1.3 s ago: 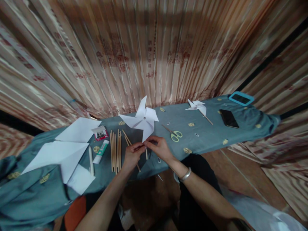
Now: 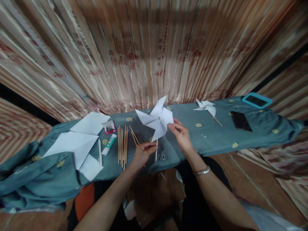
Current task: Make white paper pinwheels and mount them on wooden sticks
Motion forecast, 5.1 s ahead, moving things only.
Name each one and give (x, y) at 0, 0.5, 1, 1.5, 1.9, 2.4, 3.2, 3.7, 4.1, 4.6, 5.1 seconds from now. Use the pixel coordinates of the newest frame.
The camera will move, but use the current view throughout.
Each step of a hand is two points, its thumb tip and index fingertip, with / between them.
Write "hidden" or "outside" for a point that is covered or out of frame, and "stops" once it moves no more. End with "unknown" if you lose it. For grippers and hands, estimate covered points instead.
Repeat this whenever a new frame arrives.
white paper pinwheel on wooden stick: (159, 119) (157, 116) (157, 116) (195, 100) (201, 104) (200, 106) (198, 109) stops
left hand: (159, 148)/(158, 145) (158, 145)/(157, 142) (159, 145)/(158, 142) (157, 146)/(157, 143) (157, 146)/(157, 144) (156, 148)/(157, 146) (153, 151)/(155, 150) (151, 159)/(154, 158) (142, 152)/(146, 150) (151, 163)/(154, 161) (151, 163)/(154, 163)
right hand: (168, 126)/(167, 128) (159, 135)/(160, 137) (155, 137)/(156, 139) (197, 116)/(198, 118) (205, 114)/(210, 114) unknown

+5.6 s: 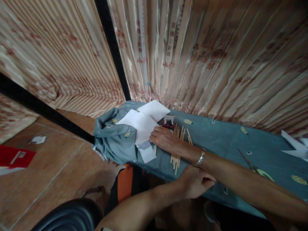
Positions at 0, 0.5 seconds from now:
white paper sheet: (140, 125) (189, 138)
right hand: (151, 139)/(154, 141) (214, 144)/(210, 143)

